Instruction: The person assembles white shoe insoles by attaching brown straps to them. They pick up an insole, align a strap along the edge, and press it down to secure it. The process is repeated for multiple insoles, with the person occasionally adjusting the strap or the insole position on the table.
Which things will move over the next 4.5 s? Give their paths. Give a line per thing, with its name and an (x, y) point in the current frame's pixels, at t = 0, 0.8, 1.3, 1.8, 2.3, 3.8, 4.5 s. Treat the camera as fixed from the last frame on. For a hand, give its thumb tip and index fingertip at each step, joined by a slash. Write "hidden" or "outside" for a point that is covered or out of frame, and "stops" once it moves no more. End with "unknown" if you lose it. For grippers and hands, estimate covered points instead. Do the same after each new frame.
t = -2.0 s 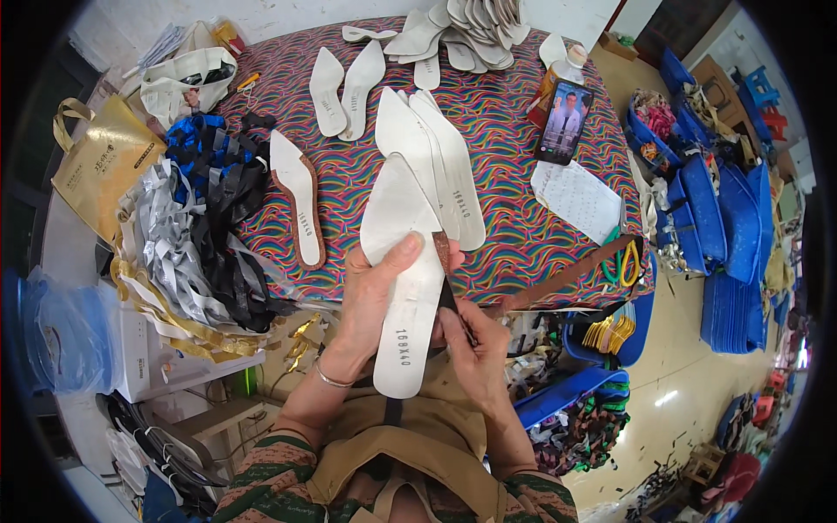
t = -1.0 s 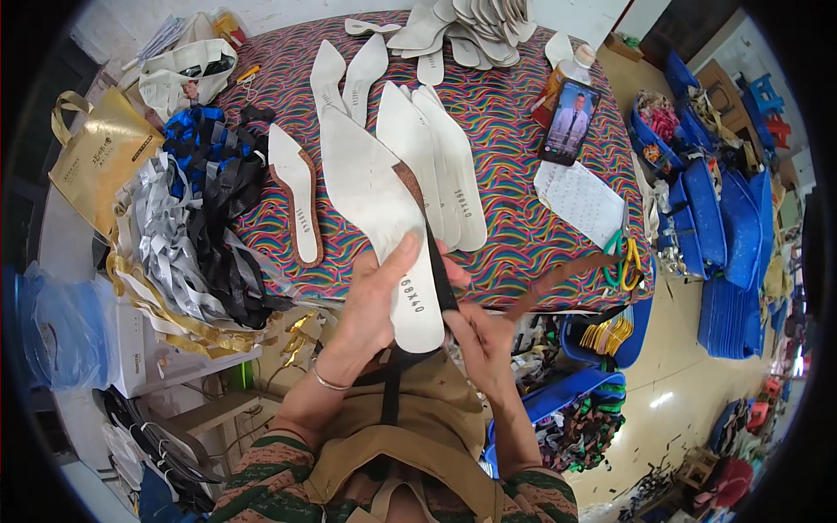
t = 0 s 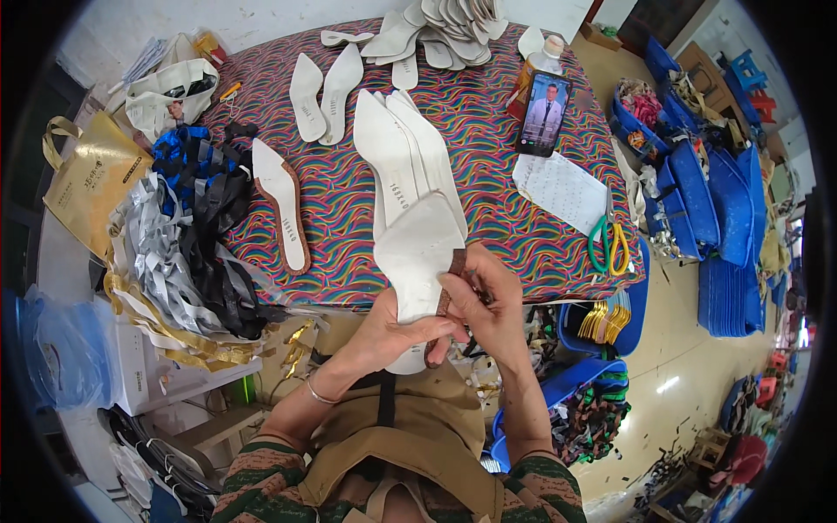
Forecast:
white insole with brown edging: (418, 278) (352, 231) (343, 248) (365, 280) (378, 311) (413, 319) (419, 325)
long brown strap with black backing: (441, 327) (448, 317) (448, 321) (482, 311) (483, 319) (446, 334) (450, 342)
small metal thread snips: (479, 294) (473, 368) (463, 360) hidden hidden (472, 346) (465, 349)
left hand: (453, 322)/(460, 310) (386, 224)/(403, 222) (357, 228)/(379, 243) (425, 360)/(436, 340) (401, 337)/(377, 331) (421, 266)/(448, 267) (425, 262)/(443, 272)
right hand: (447, 278)/(451, 271) (463, 347)/(463, 319) (429, 341)/(437, 319) (469, 325)/(466, 314) (514, 329)/(516, 319) (436, 344)/(434, 333) (430, 347)/(438, 346)

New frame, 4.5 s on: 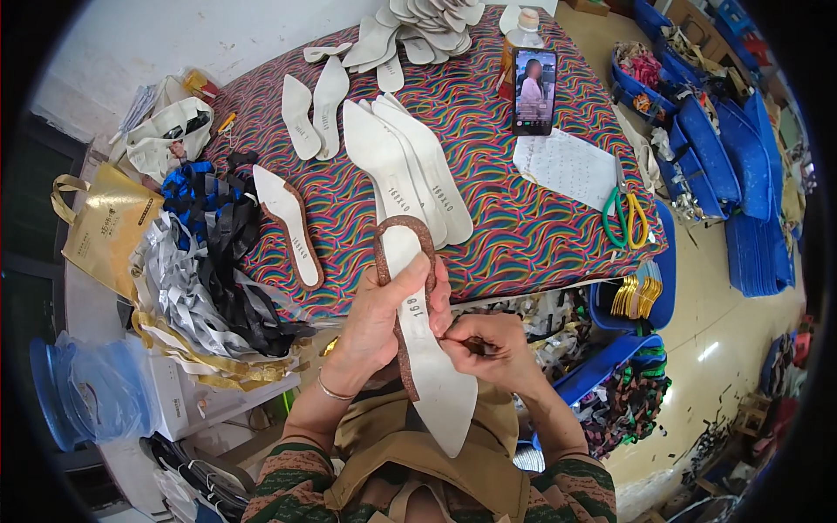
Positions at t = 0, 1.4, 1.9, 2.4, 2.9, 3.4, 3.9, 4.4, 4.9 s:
white insole with brown edging: (421, 329) (365, 248) (322, 252) (351, 255) (359, 269) (366, 274) (364, 271) (399, 273) (415, 293)
long brown strap with black backing: (458, 343) (474, 324) (557, 228) (505, 207) (506, 211) (519, 205) stops
small metal thread snips: (479, 346) hidden (721, 181) (481, 250) (414, 262) (435, 257) (457, 332) (481, 304) (490, 293)
left hand: (419, 265)/(440, 273) (380, 230)/(388, 228) (312, 223)/(318, 222) (343, 227)/(350, 220) (344, 236)/(355, 234) (358, 244)/(366, 237) (390, 259)/(397, 254) (429, 279)/(428, 244) (437, 296)/(447, 299)
right hand: (443, 348)/(451, 346) (513, 349)/(507, 334) (696, 183)/(699, 197) (493, 244)/(473, 247) (424, 271)/(413, 265) (444, 265)/(439, 259) (468, 320)/(453, 299) (453, 306)/(469, 315) (470, 313)/(465, 309)

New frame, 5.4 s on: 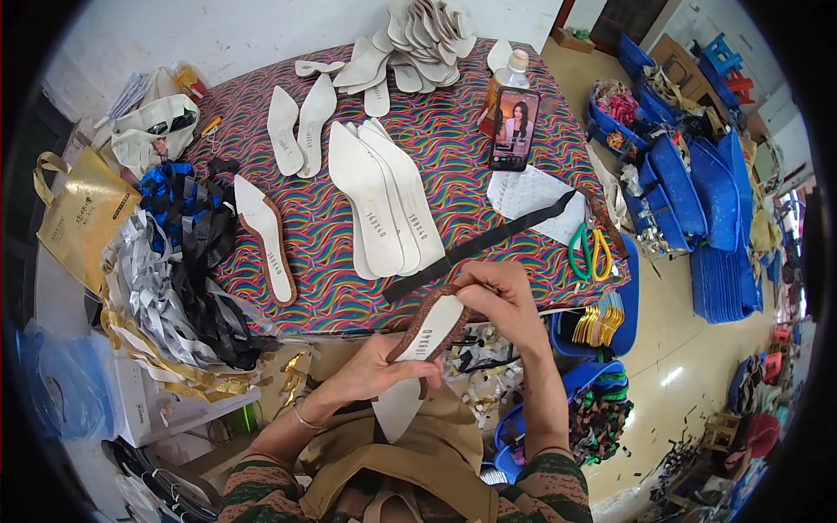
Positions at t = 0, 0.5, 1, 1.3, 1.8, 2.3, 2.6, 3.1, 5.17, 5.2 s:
white insole with brown edging: (417, 356) (421, 348) (411, 352) (388, 320) (391, 323) (385, 333) (359, 357) (257, 231) (261, 211) (261, 211)
long brown strap with black backing: (484, 242) (484, 242) (484, 242) (484, 242) (484, 242) (484, 242) (484, 242) (472, 247) (513, 236) (513, 236)
small metal thread snips: (473, 308) (483, 296) (454, 320) (433, 337) (444, 353) (449, 362) (444, 363) (469, 287) (430, 150) (428, 152)
plain white insole: (365, 196) (365, 196) (365, 196) (365, 196) (365, 196) (365, 196) (365, 196) (365, 196) (369, 179) (369, 179)
left hand: (433, 368)/(439, 367) (421, 353)/(428, 353) (394, 277)/(415, 293) (379, 232)/(406, 273) (353, 246)/(417, 253) (377, 275)/(396, 276) (333, 331)/(350, 321) (284, 288)/(274, 267) (366, 154)/(336, 140) (362, 144)/(337, 133)
right hand: (447, 297)/(461, 297) (450, 291)/(445, 288) (409, 317)/(443, 288) (408, 345)/(411, 340) (416, 347)/(430, 365) (415, 358)/(437, 372) (415, 377)/(436, 377) (452, 273)/(450, 259) (419, 156)/(430, 157) (416, 152)/(427, 152)

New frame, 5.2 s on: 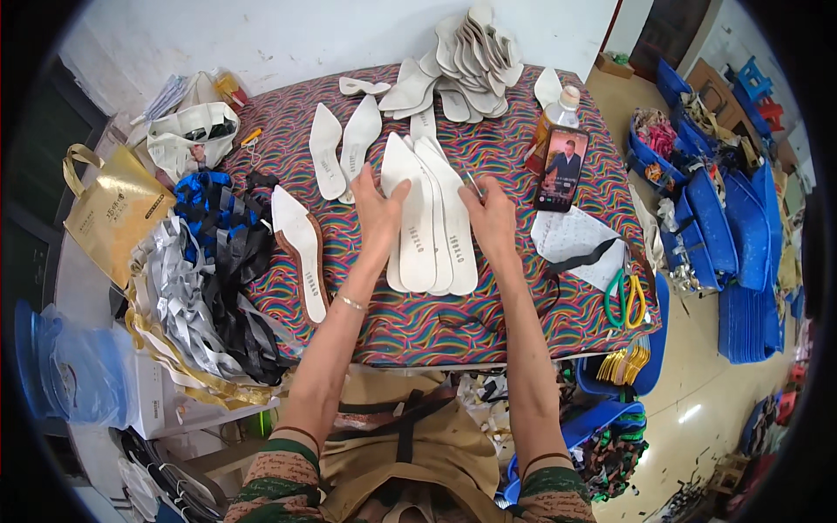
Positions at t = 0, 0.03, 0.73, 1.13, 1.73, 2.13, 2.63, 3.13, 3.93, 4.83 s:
small metal thread snips: (475, 187) (473, 188) hidden hidden hidden (449, 157) (459, 202) (472, 270) (448, 355) hidden
plain white insole: (412, 212) (412, 211) (421, 215) (423, 214) (416, 213) (368, 190) (360, 224) (392, 234) (287, 235) (187, 255)
white insole with small torn patch: hidden hidden hidden hidden (442, 213) (388, 203) (392, 239) (417, 256) (357, 304) (421, 297)
left hand: (410, 186)/(380, 168) (407, 175)/(380, 161) (406, 143)/(402, 151) (420, 129)/(406, 138) (393, 130)/(401, 149) (317, 89)/(341, 106) (293, 126)/(318, 139) (389, 294)/(375, 229) (239, 222)/(264, 213) (171, 271)/(170, 254)
right hand: (464, 192)/(474, 193) (461, 189)/(472, 188) (443, 156)/(452, 172) (438, 162)/(451, 172) (431, 157)/(443, 171) (437, 158)/(445, 166) (434, 219)/(439, 206) (442, 273)/(429, 264) (421, 340)/(414, 325) (488, 358)/(484, 340)

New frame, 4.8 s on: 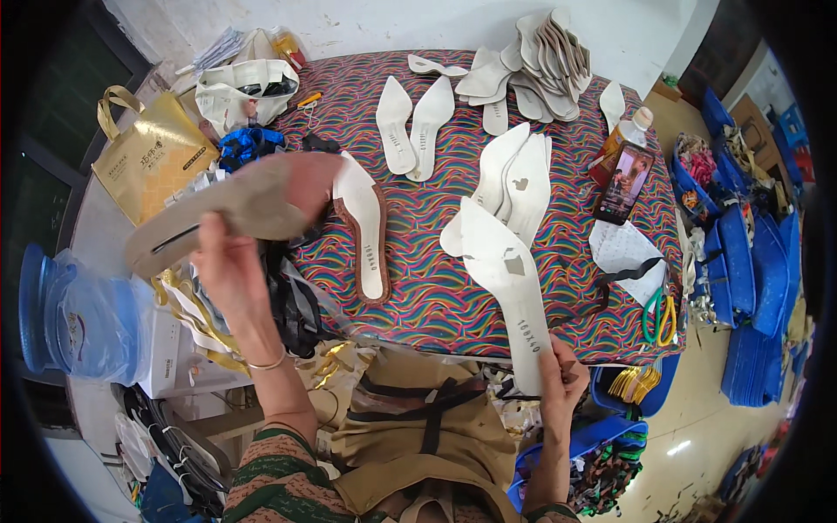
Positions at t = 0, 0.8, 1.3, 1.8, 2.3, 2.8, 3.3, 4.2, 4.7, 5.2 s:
long brown strap with black backing: (602, 286) (602, 286) (602, 286) (602, 286) (602, 286) (602, 286) (602, 286) (589, 312) stops
small metal thread snips: hidden (519, 251) (570, 226) (564, 221) (556, 243) (590, 194) (511, 313) (555, 369) (542, 396) (549, 386)
plain white insole: (242, 209) (421, 249) (446, 265) (449, 273) stops
white insole with small torn patch: (510, 285) (458, 193) stops
white insole with large torn patch: (527, 196) (522, 204) (562, 186) (564, 186) (566, 189) (578, 151) (495, 243) (507, 371) (495, 389) (503, 392)
left hand: (221, 225)/(222, 206) (414, 271)/(424, 247) (432, 292)/(462, 271) (513, 238)/(528, 196) (514, 246)/(527, 205) (515, 249)/(528, 215) (468, 217)/(472, 197) (503, 346)/(507, 326) (470, 356)/(508, 339) (493, 359)/(496, 340)
right hand: (542, 353)/(540, 335) (513, 254)/(530, 253) (562, 215)/(571, 215) (554, 209)/(555, 219) (543, 226)/(539, 235) (568, 195)/(553, 212) (483, 318)/(484, 323) (529, 351)/(530, 337) (518, 372)/(523, 358) (520, 368)/(527, 348)

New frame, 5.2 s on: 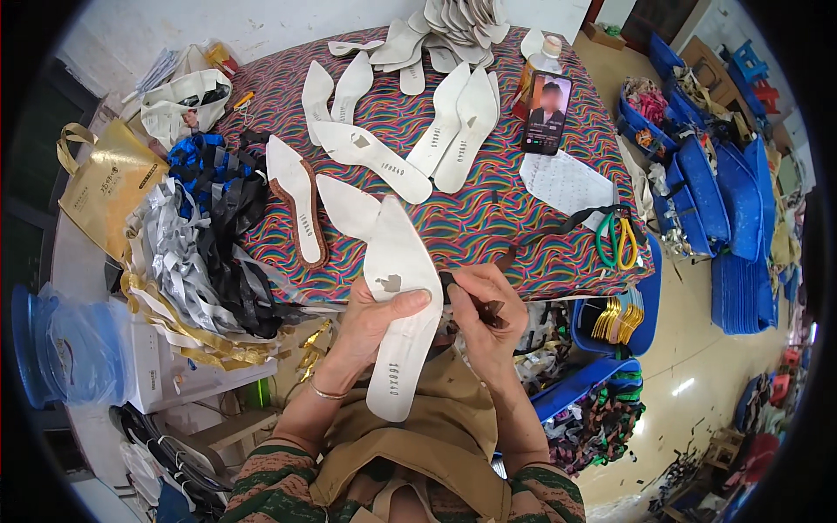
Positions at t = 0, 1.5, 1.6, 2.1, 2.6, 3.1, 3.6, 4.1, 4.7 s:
long brown strap with black backing: (526, 243) (539, 254) (546, 250) (533, 264) (550, 276) (463, 332) (449, 329) (461, 322) (466, 315)
small metal thread snips: (489, 314) hidden hidden hidden (495, 290) (479, 337) (461, 380) (480, 348) (506, 336)
white insole with large torn patch: (408, 305) (408, 251) (417, 234) (402, 229) (440, 262) (425, 255) (368, 229) (352, 243) (411, 317)
left hand: (421, 292)/(423, 274) (423, 232)/(441, 227) (436, 256)/(457, 255) (430, 256)/(444, 271) (470, 308)/(476, 310) (466, 301)/(469, 301) (405, 230)/(414, 233) (387, 234)/(405, 242) (446, 350)/(441, 301)
right hand: (455, 300)/(455, 275) (446, 311)/(441, 294) (453, 301)/(453, 274) (470, 330)/(463, 319) (469, 283)/(468, 269) (464, 272)/(467, 252) (454, 354)/(453, 325) (446, 326)/(451, 313) (474, 327)/(470, 310)

